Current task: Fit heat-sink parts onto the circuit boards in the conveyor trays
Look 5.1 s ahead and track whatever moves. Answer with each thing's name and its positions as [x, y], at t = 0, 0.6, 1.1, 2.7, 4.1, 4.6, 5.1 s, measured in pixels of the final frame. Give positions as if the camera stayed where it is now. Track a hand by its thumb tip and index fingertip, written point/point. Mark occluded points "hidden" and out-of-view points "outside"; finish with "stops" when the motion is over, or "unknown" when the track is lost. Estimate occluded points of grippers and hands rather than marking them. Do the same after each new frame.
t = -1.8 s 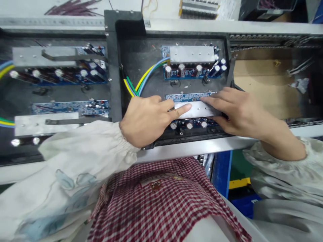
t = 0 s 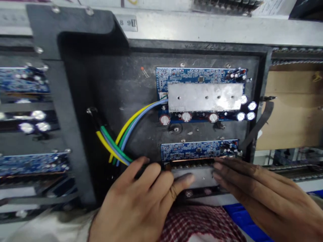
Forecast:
silver aluminium heat-sink bar: [198, 177] [204, 188] [206, 179] [210, 177] [205, 158] [188, 147] [216, 173]
left hand: [171, 190]/[190, 173] [200, 226]/[206, 191] [207, 200]/[217, 183] [219, 179]/[218, 176] [224, 181]/[213, 170] [198, 154]/[186, 146] [228, 179]/[234, 172]

